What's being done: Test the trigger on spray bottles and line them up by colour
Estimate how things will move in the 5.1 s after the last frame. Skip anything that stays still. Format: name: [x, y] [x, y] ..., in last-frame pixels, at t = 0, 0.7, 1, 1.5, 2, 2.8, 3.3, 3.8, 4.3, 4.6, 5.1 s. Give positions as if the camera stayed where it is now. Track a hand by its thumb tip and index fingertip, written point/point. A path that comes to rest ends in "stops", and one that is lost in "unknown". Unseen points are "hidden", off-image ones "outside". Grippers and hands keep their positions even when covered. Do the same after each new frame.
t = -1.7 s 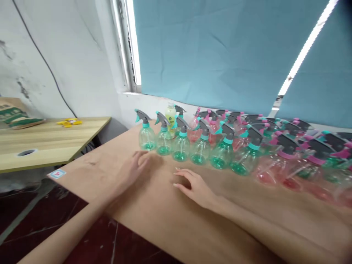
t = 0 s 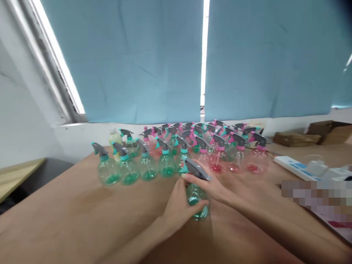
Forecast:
green spray bottle with grey and teal trigger: [197, 194] [203, 180] [204, 179] [206, 179] stops
left hand: [206, 200]/[196, 177] [204, 210]/[197, 186] [203, 209]/[198, 187] [203, 207]/[198, 188] [203, 207]/[198, 191] [201, 207]/[196, 191] stops
right hand: [184, 177]/[183, 166] [191, 166]/[188, 163] [193, 164]/[192, 163] [194, 164]/[194, 162] [194, 162]/[199, 166] [194, 164]/[192, 162] [194, 165]/[193, 161] [194, 166]/[191, 159] [194, 166]/[191, 160] [195, 167]/[189, 158] [195, 166]/[194, 164]

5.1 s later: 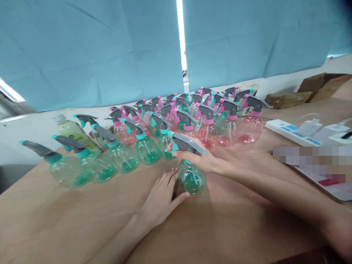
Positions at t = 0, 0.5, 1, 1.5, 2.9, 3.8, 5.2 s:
right hand: [174, 153]/[172, 151] [173, 152]/[179, 155] [173, 153]/[170, 148] [173, 153]/[169, 149] [173, 151]/[182, 155] [173, 153]/[169, 146] [174, 151]/[179, 152]

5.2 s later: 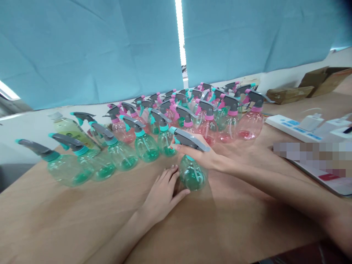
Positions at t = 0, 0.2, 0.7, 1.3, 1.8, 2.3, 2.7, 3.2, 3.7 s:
right hand: [174, 148]/[179, 149] [174, 147]/[186, 149] [174, 148]/[177, 150] [174, 149]/[171, 144] [174, 149]/[172, 145] [175, 148]/[183, 149] [175, 147]/[187, 150] [175, 148]/[173, 145] [174, 149]/[172, 144]

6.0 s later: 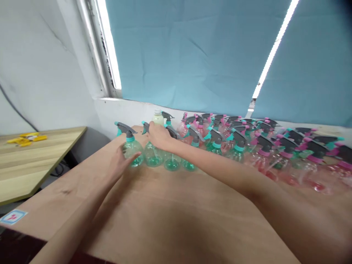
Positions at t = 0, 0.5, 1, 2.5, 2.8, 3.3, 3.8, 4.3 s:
green spray bottle with grey and teal trigger: [153, 150] [165, 180] [304, 216] [305, 189] [304, 190] [310, 189] [306, 189] [306, 189]
right hand: [148, 134]/[150, 129] [157, 162]/[158, 151] [279, 187]/[268, 173] [299, 177]/[288, 164] [293, 173]/[285, 164] [302, 165]/[311, 176] [294, 167]/[294, 169] [293, 168]/[287, 164]

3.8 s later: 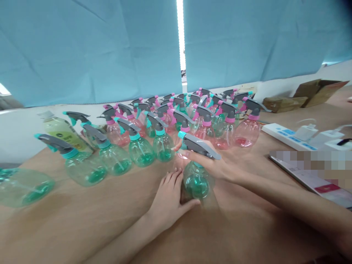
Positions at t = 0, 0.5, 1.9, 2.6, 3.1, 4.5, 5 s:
right hand: [182, 153]/[184, 155] [183, 154]/[179, 151] [184, 152]/[187, 156] [184, 151]/[194, 157] [184, 155]/[180, 151] [184, 155]/[183, 154] [183, 151]/[193, 157]

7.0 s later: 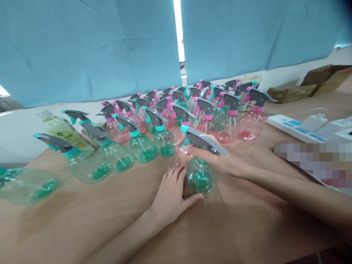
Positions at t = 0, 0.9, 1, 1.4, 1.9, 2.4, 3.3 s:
right hand: [185, 149]/[185, 149] [185, 146]/[197, 151] [184, 146]/[197, 151] [184, 149]/[180, 145] stops

